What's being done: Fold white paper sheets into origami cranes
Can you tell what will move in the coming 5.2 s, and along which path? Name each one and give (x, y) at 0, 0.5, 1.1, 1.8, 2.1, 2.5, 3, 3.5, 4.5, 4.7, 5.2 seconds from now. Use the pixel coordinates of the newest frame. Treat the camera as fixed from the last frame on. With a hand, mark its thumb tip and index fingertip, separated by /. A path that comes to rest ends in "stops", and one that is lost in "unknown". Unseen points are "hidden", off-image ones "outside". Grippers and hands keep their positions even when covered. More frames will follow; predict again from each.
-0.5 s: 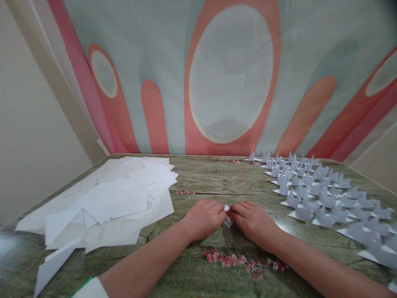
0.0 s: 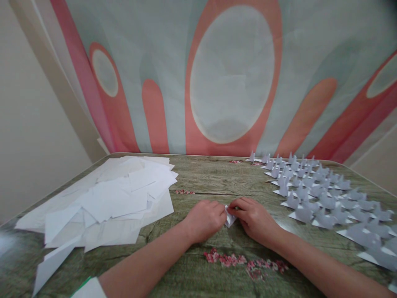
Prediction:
partly folded white origami paper: (230, 218) (230, 218) (228, 216) (228, 216) (228, 214) (227, 215) (223, 214) (225, 209) stops
left hand: (224, 219)/(222, 219) (226, 222)/(224, 220) (227, 230)/(232, 224) (224, 234)/(232, 228) (225, 234)/(231, 228) (224, 235)/(231, 231) (224, 222)/(223, 203) (224, 212)/(225, 210) (220, 216)/(227, 211) stops
right hand: (237, 215)/(226, 215) (236, 214)/(228, 217) (235, 215)/(228, 216) (235, 210)/(228, 209) (231, 215)/(233, 211) (233, 214)/(234, 214) (232, 212)/(231, 216) (232, 214)/(232, 217) (235, 209)/(230, 208) (236, 205)/(233, 201) (234, 206)/(233, 199)

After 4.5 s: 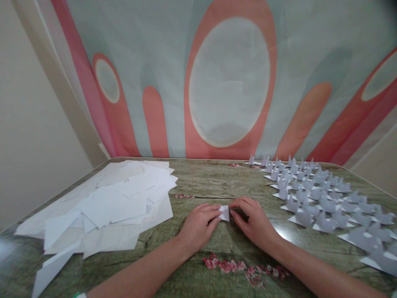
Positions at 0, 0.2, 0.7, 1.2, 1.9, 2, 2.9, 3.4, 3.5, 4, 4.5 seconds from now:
partly folded white origami paper: (225, 213) (224, 213) (225, 213) (225, 214) (224, 216) (223, 216) (219, 215) (220, 216) stops
left hand: (220, 220)/(226, 215) (220, 220)/(226, 215) (220, 220)/(226, 216) (219, 220)/(225, 215) (221, 222)/(226, 214) (222, 226)/(226, 214) (217, 220)/(221, 207) (215, 220)/(221, 209) (215, 219)/(221, 209) (218, 219)/(223, 210) (219, 217)/(224, 210)
right hand: (234, 213)/(229, 212) (235, 209)/(232, 204) (233, 210)/(232, 203) (233, 210)/(232, 203) (233, 214)/(230, 205) (232, 216)/(228, 207) (228, 216)/(225, 213) (230, 211)/(227, 213) (229, 212)/(224, 214) (226, 213)/(219, 215) (223, 213)/(217, 214)

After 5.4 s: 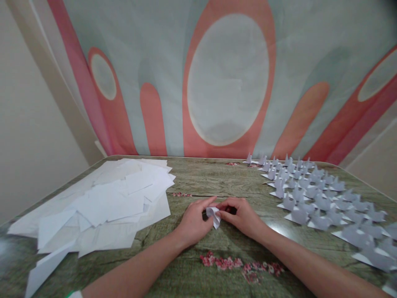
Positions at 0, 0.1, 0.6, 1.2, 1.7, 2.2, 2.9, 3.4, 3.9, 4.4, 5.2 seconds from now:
left hand: (214, 216)/(217, 198) (214, 216)/(217, 198) (219, 213)/(221, 203) (222, 219)/(222, 206) (220, 222)/(223, 209) (220, 221)/(225, 213) (220, 234)/(224, 218) (208, 223)/(222, 220) (207, 226)/(221, 222) (211, 221)/(223, 216) (214, 219)/(217, 209)
right hand: (218, 213)/(216, 211) (218, 213)/(216, 211) (219, 213)/(218, 212) (220, 212)/(219, 214) (221, 215)/(220, 215) (224, 216)/(222, 219) (228, 222)/(221, 216) (226, 224)/(219, 219) (223, 236)/(215, 234) (231, 229)/(222, 232) (223, 217)/(217, 214)

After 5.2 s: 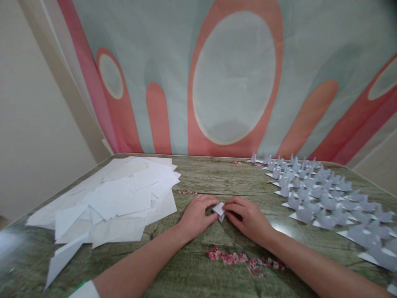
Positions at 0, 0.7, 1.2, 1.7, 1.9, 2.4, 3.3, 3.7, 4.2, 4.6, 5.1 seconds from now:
partly folded white origami paper: (220, 211) (220, 210) (220, 210) (221, 210) (221, 210) (223, 210) (224, 211) (225, 211) (226, 210) (224, 206) (223, 203)
left hand: (219, 215)/(222, 206) (219, 212)/(216, 208) (213, 207)/(218, 207) (213, 207)/(218, 208) (214, 207)/(218, 207) (218, 206)/(218, 206) (224, 213)/(224, 204) (224, 213)/(223, 205) (226, 212)/(223, 204) (222, 212)/(221, 203) (223, 209)/(223, 205)
right hand: (228, 214)/(222, 211) (224, 207)/(219, 208) (224, 206)/(217, 206) (224, 206)/(219, 206) (223, 206)/(219, 206) (224, 206)/(219, 206) (224, 207)/(224, 207) (222, 206)/(224, 207) (224, 206)/(225, 208) (222, 211)/(224, 206) (224, 205)/(224, 207)

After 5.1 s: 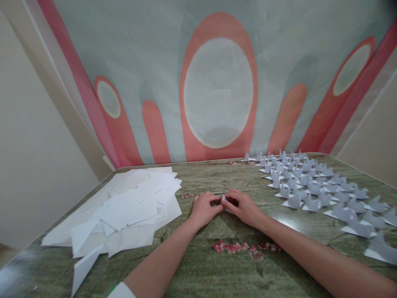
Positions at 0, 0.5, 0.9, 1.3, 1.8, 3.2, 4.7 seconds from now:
partly folded white origami paper: (223, 201) (225, 206) (225, 207) (224, 207) (224, 207) (227, 211) (226, 209)
left hand: (224, 206)/(224, 203) (224, 205)/(226, 201) (222, 205)/(225, 201) (221, 203)/(225, 202) (220, 205)/(220, 206) (223, 211)/(223, 210) (222, 227)/(232, 217)
right hand: (224, 202)/(224, 204) (224, 202)/(222, 203) (226, 202)/(222, 203) (227, 203)/(225, 206) (228, 205)/(223, 205) (233, 206)/(222, 208) (231, 203)/(220, 207)

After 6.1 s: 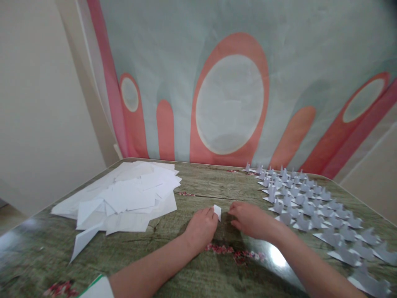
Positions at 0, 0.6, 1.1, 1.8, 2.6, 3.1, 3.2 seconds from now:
left hand: (213, 222)/(217, 217) (212, 221)/(218, 217) (212, 222)/(218, 220) (211, 221)/(216, 221) (220, 228)/(218, 219) (214, 232)/(216, 230) (214, 231)/(217, 227)
right hand: (234, 221)/(229, 219) (226, 209)/(218, 209) (225, 207)/(221, 204) (219, 214)/(211, 211) stops

